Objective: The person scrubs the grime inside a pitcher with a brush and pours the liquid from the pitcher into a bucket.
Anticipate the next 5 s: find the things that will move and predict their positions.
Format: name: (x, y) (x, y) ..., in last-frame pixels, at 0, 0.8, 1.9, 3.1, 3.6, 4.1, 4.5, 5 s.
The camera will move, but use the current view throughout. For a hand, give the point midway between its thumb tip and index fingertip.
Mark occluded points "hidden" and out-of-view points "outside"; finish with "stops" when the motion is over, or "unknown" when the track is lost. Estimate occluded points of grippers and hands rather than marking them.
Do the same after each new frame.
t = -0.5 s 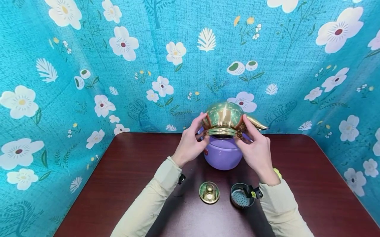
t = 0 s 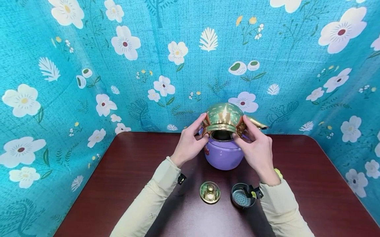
gold metal teapot pitcher: (224, 122) (220, 122) (208, 126) (192, 139) (187, 147) (183, 153) (181, 157) (178, 162)
left hand: (211, 124) (205, 122) (193, 124) (176, 133) (173, 138) (171, 146) (168, 154) (163, 159)
right hand: (241, 125) (238, 125) (228, 128) (211, 136) (204, 141) (200, 145) (197, 149) (193, 152)

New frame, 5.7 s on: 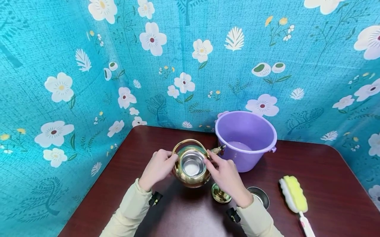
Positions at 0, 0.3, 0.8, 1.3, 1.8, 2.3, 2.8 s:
gold metal teapot pitcher: (192, 167) (192, 170) (191, 173) (190, 175) stops
left hand: (179, 162) (178, 165) (178, 168) (178, 170) stops
right hand: (208, 155) (207, 158) (205, 161) (204, 163) (203, 164) (202, 162) (201, 161)

